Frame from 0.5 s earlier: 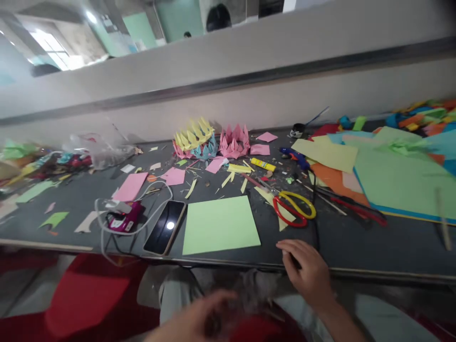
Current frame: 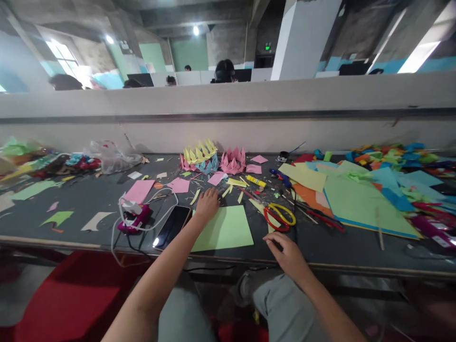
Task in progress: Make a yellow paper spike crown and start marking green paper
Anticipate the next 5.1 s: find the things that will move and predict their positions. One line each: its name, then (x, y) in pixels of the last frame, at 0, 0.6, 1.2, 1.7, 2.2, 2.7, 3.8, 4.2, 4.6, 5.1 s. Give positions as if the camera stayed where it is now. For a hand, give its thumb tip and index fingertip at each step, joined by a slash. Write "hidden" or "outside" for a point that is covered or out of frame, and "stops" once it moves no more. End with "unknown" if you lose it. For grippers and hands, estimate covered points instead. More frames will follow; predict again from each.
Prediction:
light green paper sheet: (224, 228) (226, 228) (229, 228) (231, 247) (276, 252) (265, 263) (248, 220) (255, 207) (264, 200) (264, 211)
left hand: (219, 203)/(221, 193) (223, 208)/(220, 205) (227, 205)/(227, 209) (230, 221)/(231, 227) (220, 217)/(218, 222) (257, 247)/(256, 252) (224, 216)/(224, 220) (220, 209)/(215, 207) (228, 205)/(232, 200) (239, 214)/(241, 212)
right hand: (269, 239)/(264, 242) (270, 234)/(264, 236) (278, 225)/(272, 228) (234, 224)/(236, 227) (279, 228)/(282, 239) (266, 245)/(267, 253) (264, 225)/(260, 231) (268, 211)/(267, 219) (271, 213)/(272, 211) (271, 220)/(269, 213)

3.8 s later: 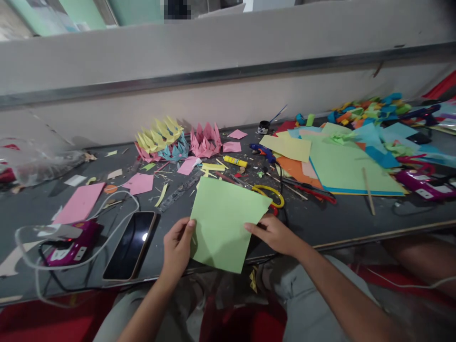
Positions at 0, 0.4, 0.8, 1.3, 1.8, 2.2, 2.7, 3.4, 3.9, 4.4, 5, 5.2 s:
light green paper sheet: (224, 223) (232, 202) (242, 193) (245, 206) (219, 225) (218, 224) (236, 246) (234, 248) (242, 262) (239, 268) (240, 288) (234, 288)
left hand: (193, 223)/(195, 226) (187, 214)/(182, 209) (194, 209)/(202, 198) (213, 214)/(217, 210) (200, 207)/(221, 207) (204, 209)/(215, 209) (226, 224)/(232, 243) (215, 219)/(219, 219) (220, 226)/(225, 229) (223, 229)/(225, 238) (231, 242)/(218, 257) (226, 242)/(209, 256)
right hand: (245, 225)/(241, 232) (249, 205)/(250, 212) (253, 207)/(254, 202) (254, 215)/(252, 204) (249, 244)/(218, 227) (232, 254)/(216, 235) (250, 212)/(249, 220) (249, 215)/(248, 221) (246, 217)/(248, 228) (236, 226)/(252, 239) (222, 254)/(238, 264) (223, 252)/(240, 266)

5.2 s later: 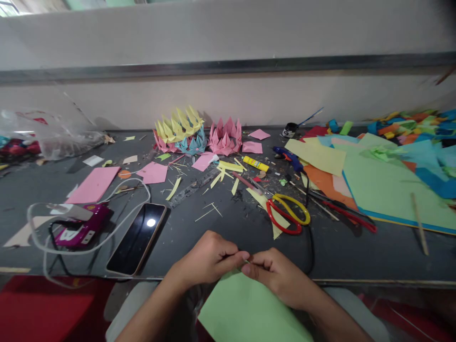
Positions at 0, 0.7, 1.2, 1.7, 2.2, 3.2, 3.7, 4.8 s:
light green paper sheet: (248, 312) (203, 218) (273, 341) (288, 299) (272, 287) (260, 285) (257, 282) (255, 281)
clear plastic ruler: (191, 188) (191, 188) (191, 188) (191, 188) (191, 188) (195, 186) (196, 186) (180, 181)
left hand: (244, 255)/(222, 267) (175, 188)/(171, 209) (275, 275)/(247, 276) (255, 259)/(247, 277) (237, 234)/(235, 217) (215, 202)/(210, 192) (211, 203)/(203, 192) (190, 197)/(192, 190)
right hand: (241, 269)/(258, 287) (297, 236)/(287, 242) (263, 289)/(281, 296) (279, 249)/(293, 266) (267, 247)/(270, 263) (257, 249)/(263, 267) (256, 249)/(262, 268) (255, 254)/(263, 273)

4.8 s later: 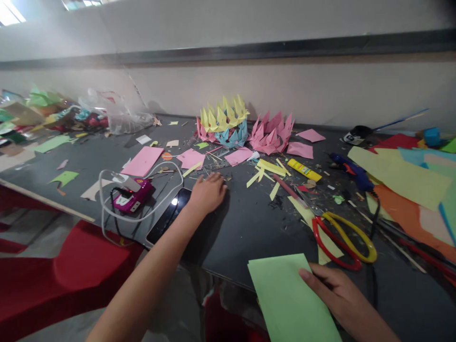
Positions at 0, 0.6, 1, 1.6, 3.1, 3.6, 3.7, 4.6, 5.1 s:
light green paper sheet: (291, 302) (294, 302) (290, 298) (292, 303) (296, 308) (297, 308) (297, 309) (297, 310) (303, 314)
left hand: (224, 188)/(226, 181) (292, 217)/(296, 210) (302, 241)/(302, 233) (245, 191)/(242, 184) (244, 185)/(242, 180) (246, 187)/(245, 184) (247, 190)/(245, 186) (246, 190)/(245, 189) (252, 188)/(250, 194)
right hand: (295, 272)/(300, 295) (296, 274)/(299, 291) (292, 273)/(294, 287) (294, 265)/(296, 287) (295, 265)/(296, 285) (297, 266)/(295, 284) (296, 266)/(294, 284) (296, 267)/(294, 283) (299, 267)/(300, 287)

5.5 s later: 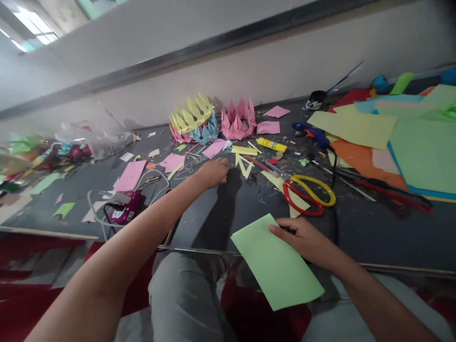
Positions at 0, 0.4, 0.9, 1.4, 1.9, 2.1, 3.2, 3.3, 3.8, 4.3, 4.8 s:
left hand: (223, 178)/(223, 179) (222, 173)/(222, 173) (224, 175)/(225, 177) (220, 172)/(222, 174) (214, 170)/(215, 172) (219, 171)/(220, 172) (222, 174)/(223, 174) (222, 175)/(223, 175) (217, 172)/(220, 174) (211, 171)/(214, 173) (221, 178)/(221, 178)
right hand: (267, 227)/(271, 241) (267, 226)/(273, 242) (267, 227)/(274, 242) (266, 227)/(281, 243) (267, 228)/(284, 244) (267, 229)/(285, 244) (267, 228)/(283, 244) (267, 228)/(284, 244) (267, 227)/(279, 245) (267, 227)/(283, 245) (267, 228)/(284, 245)

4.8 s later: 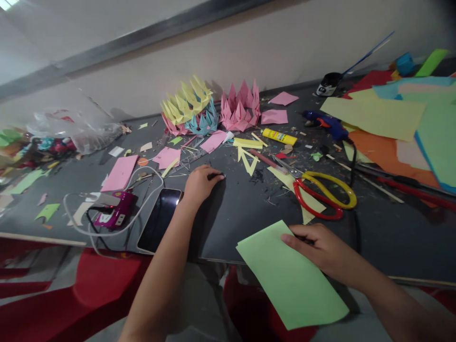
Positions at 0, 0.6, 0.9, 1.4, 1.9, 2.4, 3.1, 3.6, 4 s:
left hand: (221, 175)/(221, 175) (212, 171)/(216, 173) (208, 169)/(209, 171) (202, 162)/(203, 163) (217, 176)/(217, 174) (205, 167)/(207, 169) (208, 163)/(209, 165) (212, 160)/(213, 163) (209, 158)/(211, 159)

